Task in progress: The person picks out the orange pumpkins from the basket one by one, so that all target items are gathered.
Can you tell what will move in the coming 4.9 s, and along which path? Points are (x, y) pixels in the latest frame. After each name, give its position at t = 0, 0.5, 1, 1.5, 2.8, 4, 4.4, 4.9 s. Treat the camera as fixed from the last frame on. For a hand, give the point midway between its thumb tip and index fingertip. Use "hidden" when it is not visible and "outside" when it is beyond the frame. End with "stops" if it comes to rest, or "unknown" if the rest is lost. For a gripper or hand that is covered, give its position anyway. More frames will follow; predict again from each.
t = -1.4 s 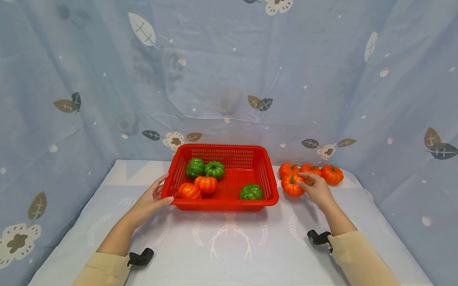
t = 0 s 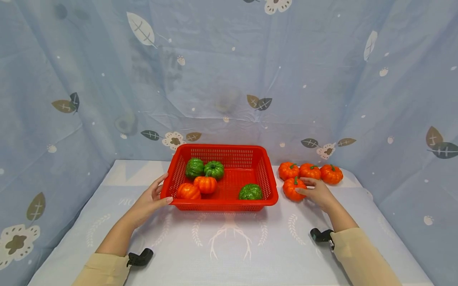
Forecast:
orange pumpkin: (205, 184) (205, 184) (205, 184) (205, 184) (205, 184) (206, 182) (207, 177) (222, 171)
right hand: (296, 184) (299, 181) (292, 171) (257, 167) (206, 177) (205, 179) (207, 174) (223, 169)

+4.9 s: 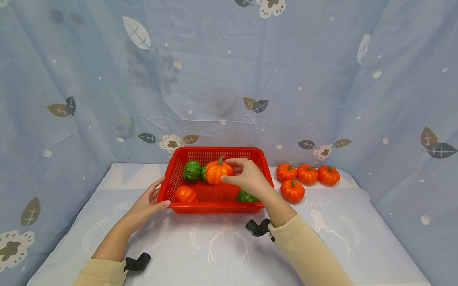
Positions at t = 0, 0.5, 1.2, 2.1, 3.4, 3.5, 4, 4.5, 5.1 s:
orange pumpkin: (219, 172) (253, 167) (298, 172) (317, 187) (317, 191) stops
right hand: (220, 170) (255, 167) (302, 172) (319, 187) (321, 191) (321, 191) (323, 188) (312, 171) (255, 168)

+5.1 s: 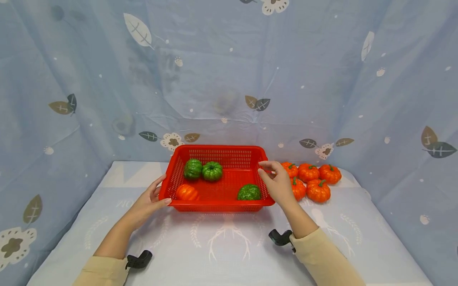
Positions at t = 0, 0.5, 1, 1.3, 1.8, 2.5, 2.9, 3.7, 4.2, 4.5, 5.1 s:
orange pumpkin: (187, 193) (187, 193) (187, 193) (187, 193) (186, 192) (190, 190) (198, 180) (237, 163) (279, 163) (300, 166) (335, 173)
right hand: (256, 167) (217, 172) (186, 183) (182, 185) (179, 190) (185, 188) (193, 175) (239, 159) (283, 158) (306, 161) (341, 171)

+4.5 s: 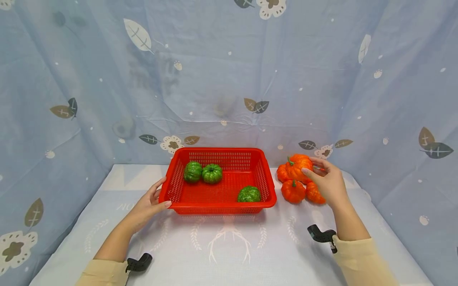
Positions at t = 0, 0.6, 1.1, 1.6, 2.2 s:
orange pumpkin: (299, 168) (334, 174) (345, 186) (344, 193) (343, 194)
right hand: (305, 163) (340, 172) (353, 185) (354, 191) (350, 194)

